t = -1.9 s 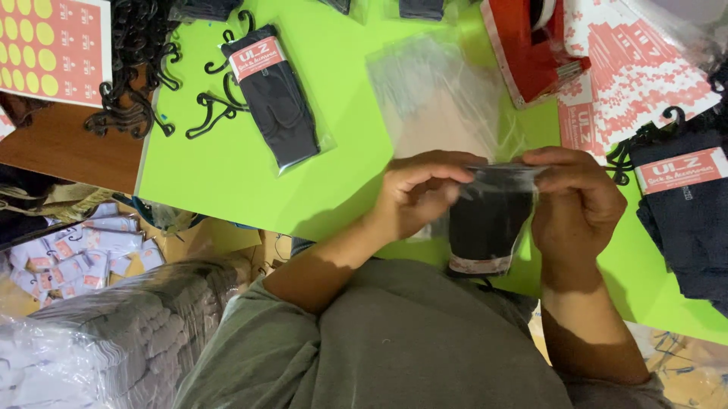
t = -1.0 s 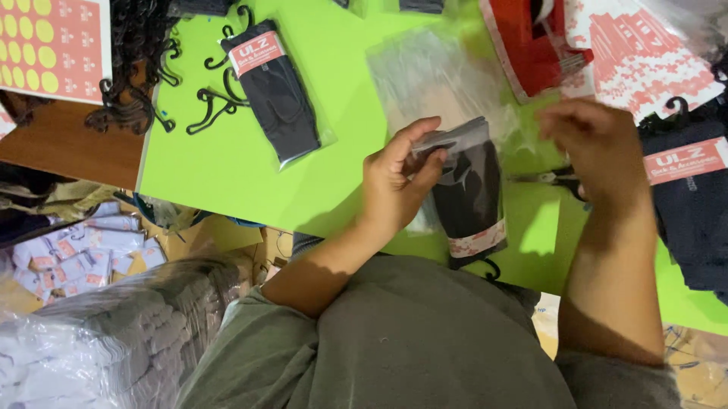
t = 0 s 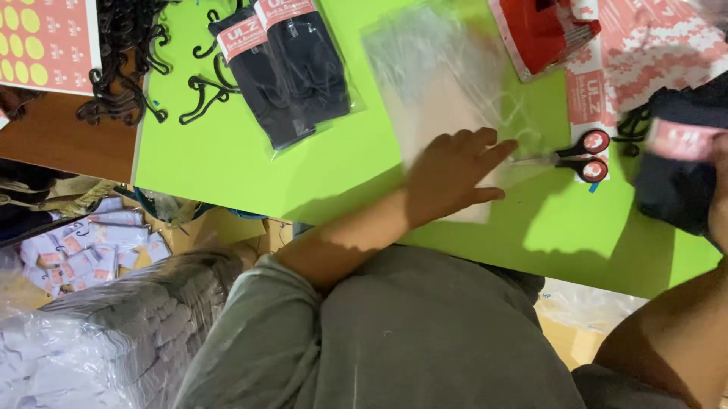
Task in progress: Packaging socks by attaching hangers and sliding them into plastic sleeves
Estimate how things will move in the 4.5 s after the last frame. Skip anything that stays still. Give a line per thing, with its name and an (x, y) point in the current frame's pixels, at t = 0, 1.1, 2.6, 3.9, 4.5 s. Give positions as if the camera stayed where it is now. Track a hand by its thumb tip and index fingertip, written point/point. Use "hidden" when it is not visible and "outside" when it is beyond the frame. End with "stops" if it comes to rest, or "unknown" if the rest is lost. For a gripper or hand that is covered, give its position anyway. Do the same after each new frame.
black socks with hanger and pink label: (680, 165) (520, 228) (536, 222) (670, 198) (660, 197)
stack of wide clear plastic sleeves: (438, 105) (438, 105) (438, 105) (438, 105) (425, 112)
wide clear plastic sleeve: hidden hidden (470, 109) (402, 69) hidden
left hand: (493, 191)/(504, 147) (473, 142)/(473, 140) (488, 168)/(507, 151) (421, 122)/(423, 103) (386, 148)/(371, 116)
right hand: (725, 152)/(705, 133) (518, 195)/(518, 162) (548, 191)/(556, 153) (690, 154)/outside (452, 118)/(483, 75)

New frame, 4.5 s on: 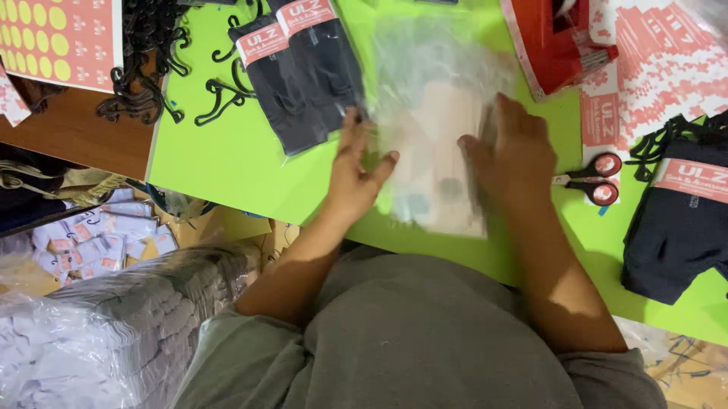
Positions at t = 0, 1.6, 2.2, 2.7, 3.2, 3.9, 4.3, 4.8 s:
black socks with hanger and pink label: (678, 218) (678, 218) (678, 218) (678, 218) (678, 218) (678, 218) (658, 222) (481, 270)
stack of wide clear plastic sleeves: (438, 131) outside outside hidden hidden hidden hidden hidden
stack of narrow clear plastic sleeves: hidden hidden hidden outside (579, 1) (464, 148) (451, 136) (451, 136)
left hand: (397, 162)/(384, 129) (420, 104)/(440, 79) (426, 99)/(443, 82) (449, 118)/(447, 68) (467, 147)/(444, 60) (430, 153)/(405, 97) (450, 197)/(454, 213) (448, 196)/(443, 203)
right hand: (464, 136)/(498, 95) outside outside outside unknown

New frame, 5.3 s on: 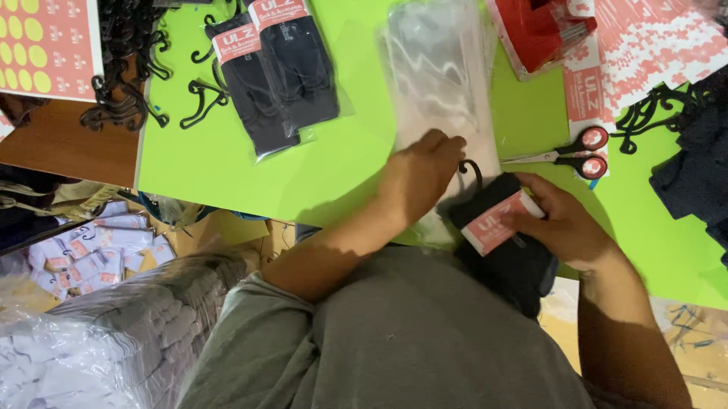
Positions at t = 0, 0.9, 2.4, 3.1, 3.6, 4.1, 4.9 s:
black socks with hanger and pink label: (505, 241) (526, 225) (502, 211) (489, 220) (487, 314) (481, 270) (468, 218)
clear plastic sleeve: hidden (447, 115) (453, 93) (492, 104) (474, 258) (470, 252) (469, 225)
left hand: (455, 156)/(454, 156) (455, 175)/(481, 143) (485, 171)/(487, 154) (472, 194)/(485, 205) (463, 274)/(495, 269) (468, 265)/(504, 291) (433, 134)/(447, 126)
right hand: (505, 214)/(499, 177) (526, 191)/(524, 161) (518, 197)/(560, 126) (514, 159)/(504, 149) (519, 301)/(520, 303) (507, 303)/(500, 297) (544, 236)/(518, 211)

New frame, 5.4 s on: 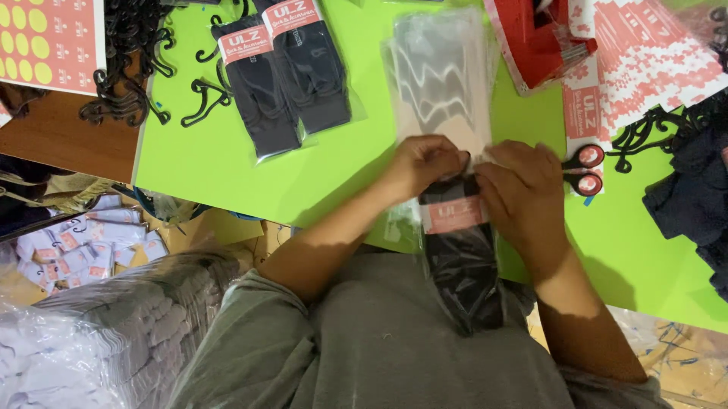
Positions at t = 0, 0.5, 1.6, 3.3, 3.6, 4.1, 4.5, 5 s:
black socks with hanger and pink label: (462, 248) (438, 174) (480, 208) (362, 76) (327, 78) stops
black socks with hanger and pink label: hidden hidden hidden (680, 286) (521, 249) (499, 254) (496, 255) (498, 261)
clear plastic sleeve: (462, 248) (443, 182) (486, 201) (362, 76) (327, 80) stops
left hand: (461, 157)/(458, 157) (375, 70)/(380, 69) (455, 166)/(463, 149) (408, 162)/(418, 153) (436, 179)/(435, 169) (464, 189)/(457, 187) (467, 193)/(465, 188) (466, 185)/(464, 181)
right hand: (483, 171)/(486, 167) (524, 251)/(518, 252) (590, 63)/(580, 41) (662, 272)/(662, 253) (529, 218)/(530, 213) (504, 221)/(506, 206) (499, 226)/(500, 213) (499, 225)/(500, 216)

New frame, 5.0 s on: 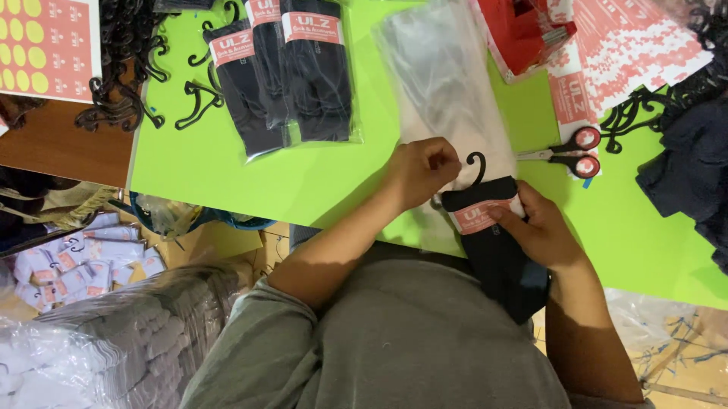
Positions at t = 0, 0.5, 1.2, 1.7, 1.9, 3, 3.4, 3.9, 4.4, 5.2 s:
black socks with hanger and pink label: (496, 244) (506, 242) (492, 218) (488, 213) (503, 214) (481, 221) (517, 243) (490, 186) (498, 168) (478, 211)
clear plastic sleeve: hidden (449, 122) (471, 87) (473, 110) (480, 135) (478, 89) (495, 195) (485, 180) (495, 171) (478, 213)
left hand: (459, 169)/(457, 166) (448, 190)/(468, 173) (463, 173)/(473, 160) (476, 162)/(476, 141) (491, 183)/(487, 158) (477, 181)/(489, 189) (466, 228)/(434, 256) (478, 204)/(496, 313) (451, 134)/(471, 153) (482, 117)/(485, 107)
right hand: (494, 209)/(495, 199) (506, 210)/(509, 178) (508, 187)/(545, 163) (505, 190)/(537, 142) (512, 195)/(561, 131) (504, 149)/(489, 139) (529, 204)/(520, 205) (520, 168)/(520, 191) (539, 238)/(534, 230) (490, 131)/(493, 123)

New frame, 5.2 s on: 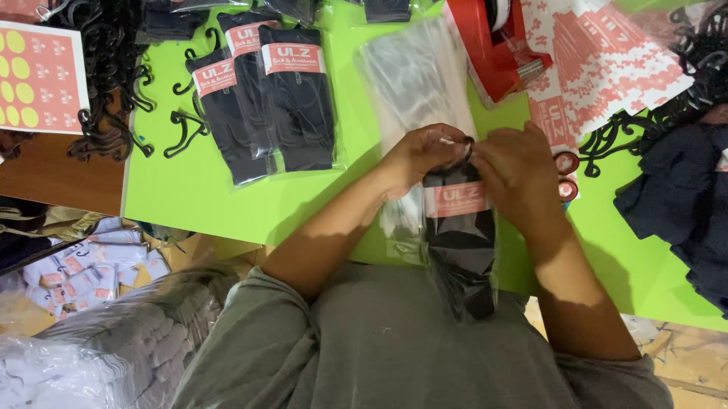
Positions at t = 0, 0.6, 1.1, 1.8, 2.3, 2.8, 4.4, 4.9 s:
black socks with hanger and pink label: (461, 239) (453, 198) (461, 213) (462, 217) (435, 104) (470, 122) (469, 191) (272, 54)
clear plastic sleeve: (461, 241) (453, 200) (461, 215) (462, 217) (440, 111) (470, 122) (469, 188) (275, 57)
left hand: (463, 147)/(467, 136) (415, 113)/(423, 110) (453, 120)/(458, 125) (452, 142)/(446, 140) (381, 1)/(380, 4) (455, 84)/(467, 52) (453, 138)/(447, 82) (300, 154)/(315, 110)
right hand: (471, 160)/(474, 153) (478, 212)/(490, 200) (477, 146)/(465, 119) (454, 142)/(456, 124) (507, 185)/(506, 193) (571, 60)/outside (477, 132)/(493, 73) unknown

